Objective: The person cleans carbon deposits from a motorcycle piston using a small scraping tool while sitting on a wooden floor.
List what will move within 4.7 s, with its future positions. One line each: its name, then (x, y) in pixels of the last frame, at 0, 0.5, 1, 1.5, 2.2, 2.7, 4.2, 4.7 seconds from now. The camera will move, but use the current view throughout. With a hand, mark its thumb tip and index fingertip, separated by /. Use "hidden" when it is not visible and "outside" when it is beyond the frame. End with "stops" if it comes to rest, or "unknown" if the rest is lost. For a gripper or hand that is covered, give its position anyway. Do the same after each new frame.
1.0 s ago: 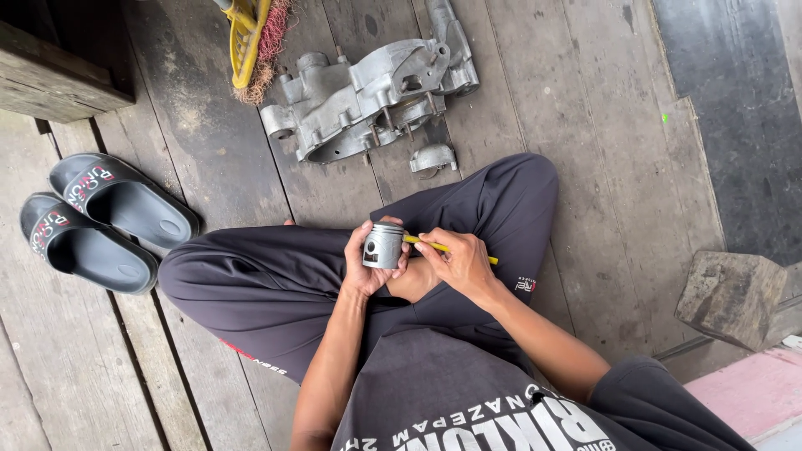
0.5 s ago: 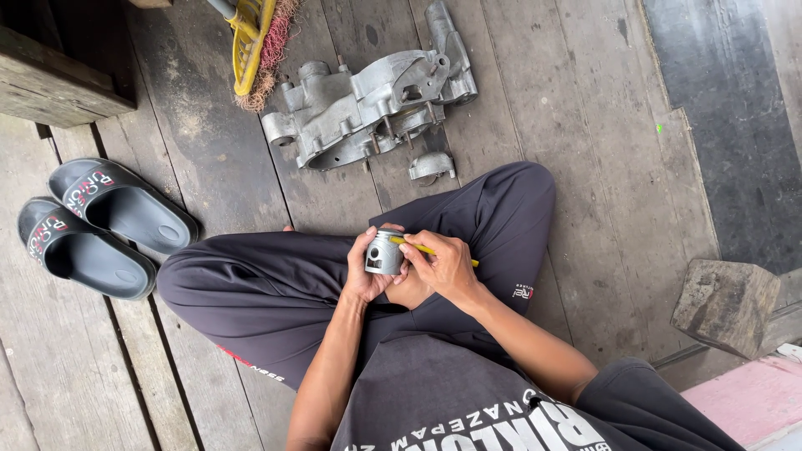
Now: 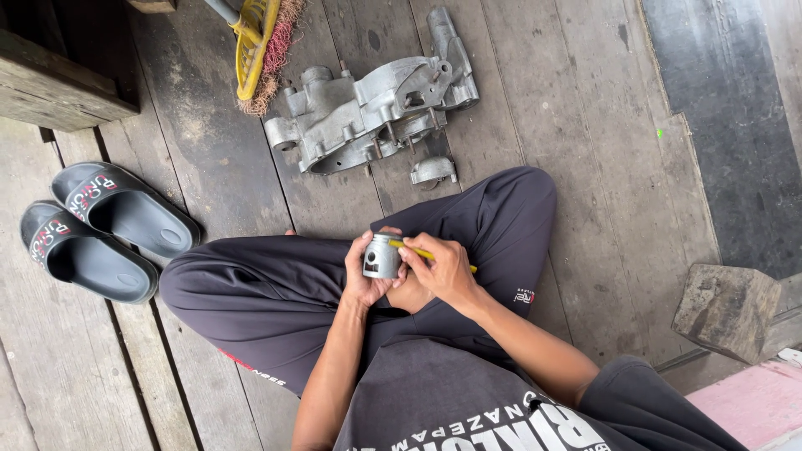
thin yellow scraping tool: (425, 253) (422, 253) (426, 244) (424, 248) (423, 268) (427, 268) (441, 226) (421, 263)
right hand: (401, 250)/(402, 248) (399, 251)/(400, 250) (408, 239)/(407, 237) (405, 245)/(404, 242) (400, 264)/(399, 263) (407, 265)/(407, 267) (415, 218)/(416, 205) (401, 260)/(398, 253)

